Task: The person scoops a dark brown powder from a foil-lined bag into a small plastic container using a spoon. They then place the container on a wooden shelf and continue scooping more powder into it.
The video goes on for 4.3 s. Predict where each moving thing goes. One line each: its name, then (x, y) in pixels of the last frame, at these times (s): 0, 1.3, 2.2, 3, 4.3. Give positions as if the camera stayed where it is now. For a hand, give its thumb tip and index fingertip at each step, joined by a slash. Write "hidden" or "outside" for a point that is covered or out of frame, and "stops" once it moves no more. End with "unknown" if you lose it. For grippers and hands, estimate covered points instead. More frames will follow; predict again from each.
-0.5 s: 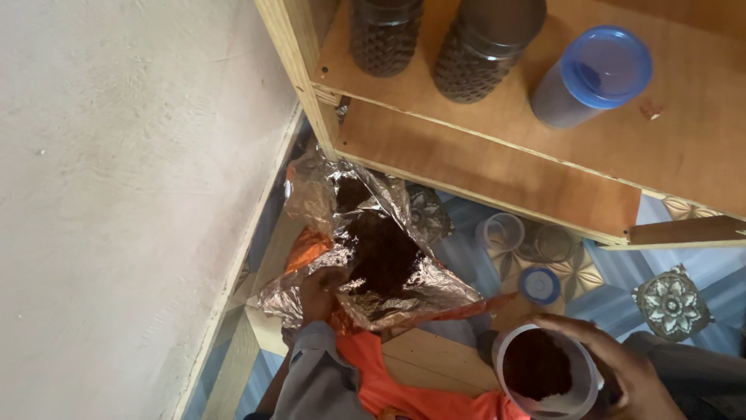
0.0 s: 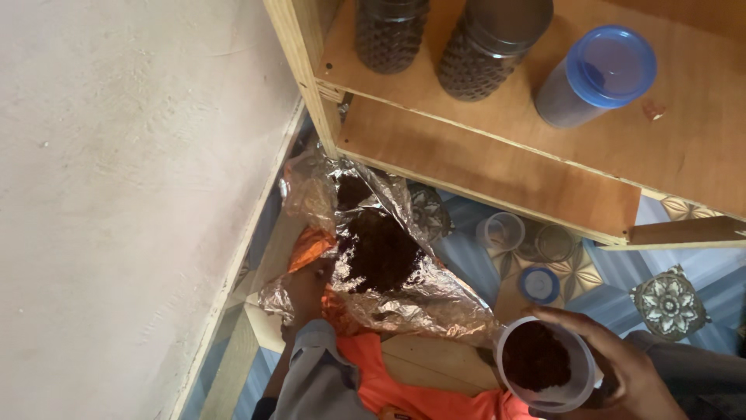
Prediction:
small clear plastic container of brown powder: (544, 364) (556, 380) (631, 419) (529, 380) outside
left hand: (331, 266)/(331, 262) (386, 314)/(390, 299) (353, 293)/(356, 286) (334, 308)/(340, 299) (333, 298)/(331, 290)
right hand: (542, 408)/(541, 314) outside/(562, 315) outside/(642, 349) outside/(522, 331) (710, 409)/outside

